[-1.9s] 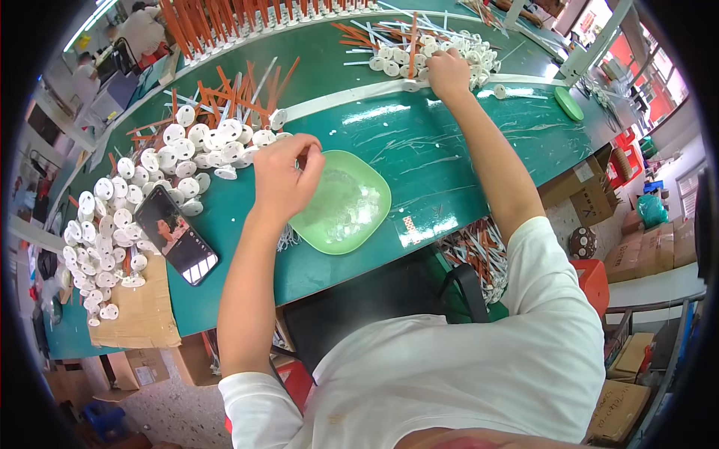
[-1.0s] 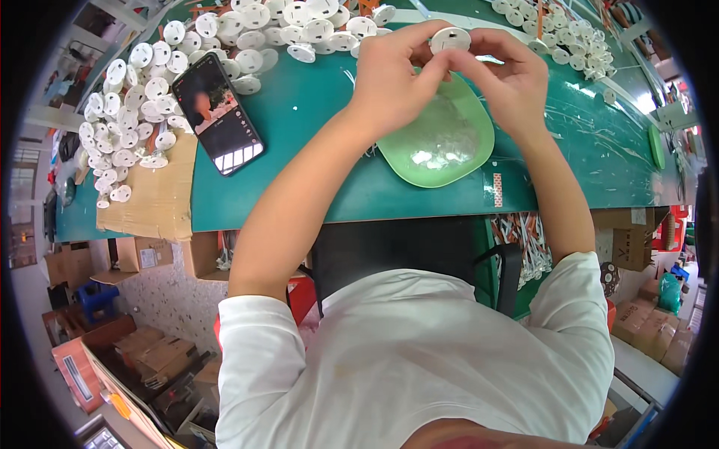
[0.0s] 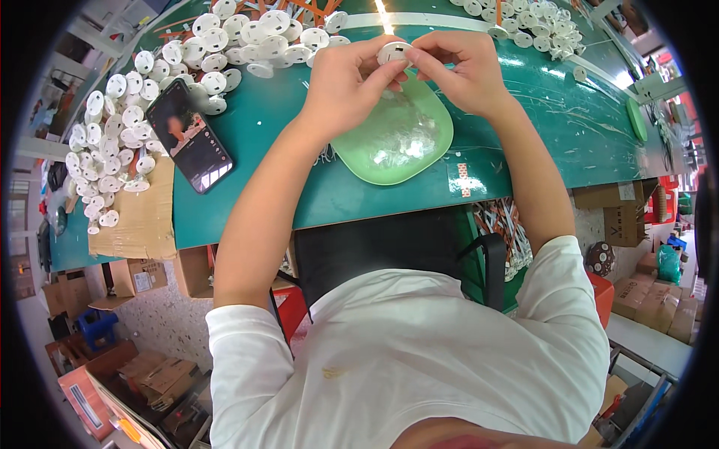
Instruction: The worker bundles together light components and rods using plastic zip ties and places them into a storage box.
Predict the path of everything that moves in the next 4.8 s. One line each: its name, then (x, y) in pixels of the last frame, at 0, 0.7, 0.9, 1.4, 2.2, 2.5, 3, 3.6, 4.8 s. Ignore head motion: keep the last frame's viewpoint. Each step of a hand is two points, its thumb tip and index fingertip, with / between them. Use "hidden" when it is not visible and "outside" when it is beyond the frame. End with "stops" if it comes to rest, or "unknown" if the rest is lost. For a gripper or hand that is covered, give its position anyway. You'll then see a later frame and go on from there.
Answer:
LED strip with round white base: (393, 53) (355, 29) (356, 30) (368, 35) (373, 43) (358, 40) (361, 40) (369, 27) (389, 42)
left hand: (402, 64)/(407, 47) (365, 22)/(371, 10) (366, 23)/(371, 13) (374, 34)/(379, 25) (400, 68)/(390, 34) (388, 53)/(374, 22) (392, 60)/(378, 22) (388, 48)/(375, 8) (388, 57)/(392, 22)
right hand: (407, 54)/(408, 52) (388, 95)/(387, 90) (394, 160)/(385, 149) (395, 110)/(396, 96) (394, 87)/(407, 68) (407, 56)/(399, 54) (405, 49)/(401, 52) (428, 30)/(423, 32) (408, 55)/(408, 51)

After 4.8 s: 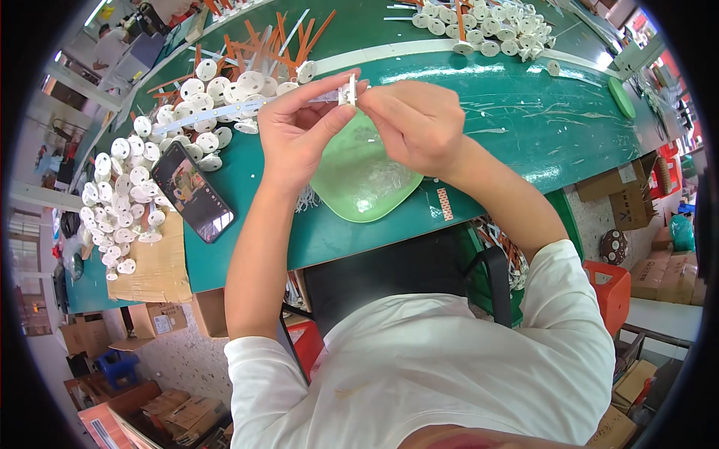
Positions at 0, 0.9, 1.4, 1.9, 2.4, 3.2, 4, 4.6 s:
LED strip with round white base: (348, 92) (200, 47) (245, 58) hidden hidden hidden hidden hidden
LED strip with round white base: (463, 47) (463, 47) (463, 47) (456, 31) (352, 85) (357, 116) (345, 115) (337, 104)
left hand: (350, 106)/(348, 72) (194, 32)/(201, 37) (244, 62)/(238, 61) (347, 106)/(340, 94) (355, 108)/(344, 70) (362, 125)/(362, 101) (362, 124)/(372, 97) (351, 101)/(358, 88)
right hand: (368, 100)/(364, 98) (358, 95)/(357, 84) (360, 101)/(360, 94) (443, 37)/(432, 26) (375, 80)/(363, 62) (364, 108)/(349, 97) (369, 110)/(348, 98) (389, 181)/(383, 173)

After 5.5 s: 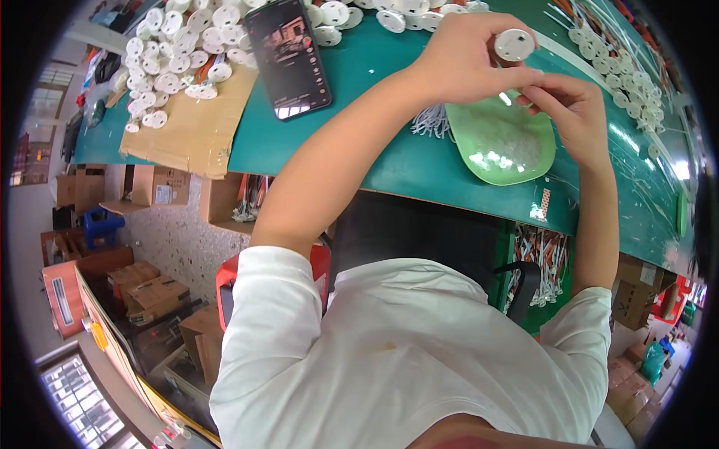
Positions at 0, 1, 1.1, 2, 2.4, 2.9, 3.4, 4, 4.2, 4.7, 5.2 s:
LED strip with round white base: (513, 46) (493, 39) (494, 41) (504, 46) (491, 35) (549, 71) (542, 50) (538, 57) (535, 59) (539, 54) (472, 43)
left hand: (537, 82)/(528, 49) (513, 68)/(517, 44) (512, 73)/(518, 47) (523, 72)/(527, 46) (520, 61)/(518, 34) (546, 85)/(568, 57) (543, 82)/(571, 46) (531, 73)/(547, 29) (529, 77)/(547, 37) (531, 71)/(545, 50) (499, 44)/(486, 42)
right hand: (530, 89)/(522, 79) (525, 79)/(523, 74) (530, 77)/(528, 73) (539, 77)/(542, 62) (534, 75)/(529, 65) (609, 80)/(609, 65) (568, 83)/(572, 79) (557, 86)/(565, 84) (551, 83)/(560, 80) (549, 76)/(555, 69) (525, 87)/(531, 81)

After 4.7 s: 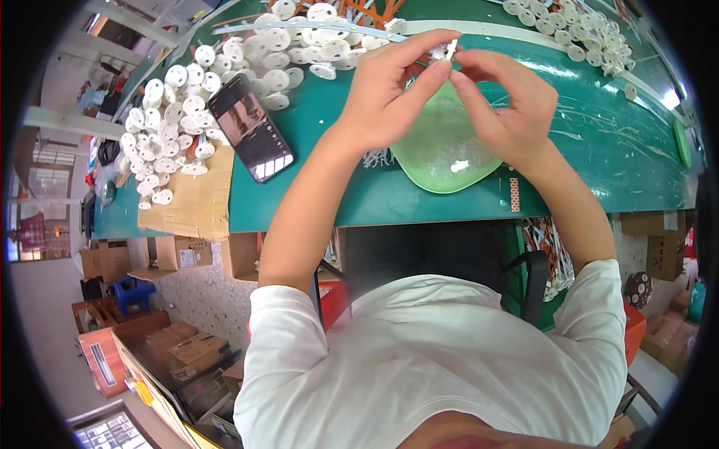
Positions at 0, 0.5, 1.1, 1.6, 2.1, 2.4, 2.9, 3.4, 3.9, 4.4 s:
LED strip with round white base: (445, 52) (391, 66) (364, 54) (464, 124) (543, 194) (508, 202) (451, 174) (373, 167) (378, 185) (368, 173)
green plastic dish: (446, 139) (450, 133) (536, 102) (504, 82) stops
bunch of white ties: (377, 156) (377, 156) (377, 156) (377, 156) (375, 113) (333, 122) (302, 133) stops
bundle of orange LED strips with white bases: hidden hidden hidden hidden hidden hidden hidden (369, 31) (365, 36) (405, 33)
left hand: (443, 72)/(452, 44) (415, 56)/(404, 59) (389, 46)/(382, 48) (469, 164)/(468, 126) (382, 136)/(374, 105) (342, 149)/(336, 118) (370, 165)/(338, 115) (377, 138)/(380, 132) (375, 142)/(379, 145) (354, 122)/(366, 119)
right hand: (464, 68)/(465, 59) (465, 84)/(471, 74) (554, 77)/(560, 71) (482, 12)/(473, 42) (608, 98)/(596, 129) (549, 102)/(541, 136) (453, 105)/(444, 134) outside (324, 14)/(335, 16) (384, 6)/(386, 12)

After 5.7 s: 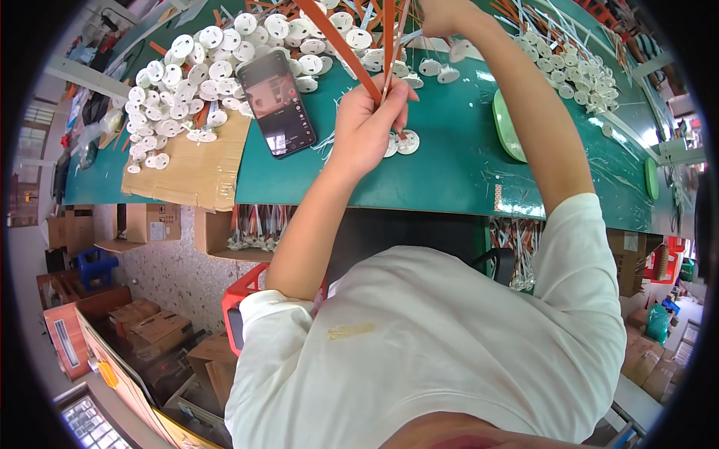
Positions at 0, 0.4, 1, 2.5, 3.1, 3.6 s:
bundle of orange LED strips with white bases: (384, 103) (382, 98) (446, 109) (383, 106) (385, 94) (394, 84)
left hand: (402, 85)/(410, 101) (386, 58)/(409, 75) (468, 74)/(464, 62) (387, 65)/(396, 98) (395, 47)/(402, 85) (407, 34)/(429, 52)
right hand: (430, 23)/(437, 18) (508, 52)/(503, 50) (480, 129)/(478, 123) (429, 47)/(441, 40) (484, 30)/(494, 27) (494, 23)/(497, 10)

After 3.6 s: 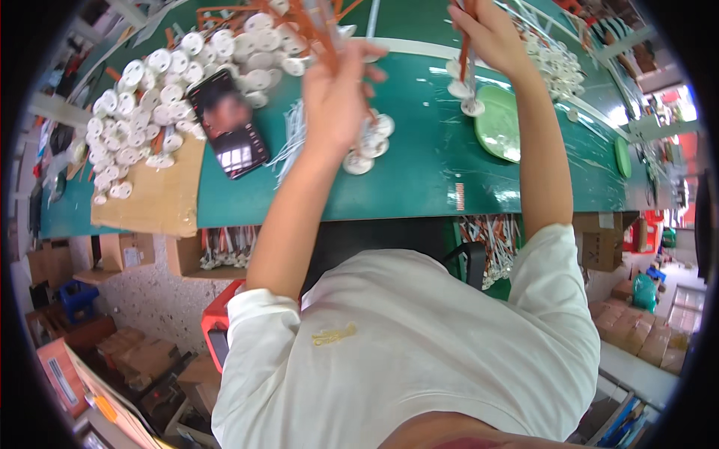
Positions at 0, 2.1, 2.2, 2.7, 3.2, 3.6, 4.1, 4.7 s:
bundle of orange LED strips with white bases: (346, 90) (432, 125) (457, 145) (450, 133) (439, 133) (445, 134) (440, 123) (448, 109)
left hand: (356, 37)/(382, 53) outside/(536, 18) (609, 12)/(560, 45) (459, 158)/(446, 110) (437, 153)/(439, 131) (444, 169)/(442, 130) (440, 147)/(444, 114) (443, 121)/(436, 96)
right hand: (454, 17)/(457, 4) (448, 81)/(471, 33) (435, 99)/(452, 59) (470, 75)/(473, 72) (483, 70)/(465, 96) (513, 26)/(496, 40) (496, 40)/outside (531, 16)/(504, 59)

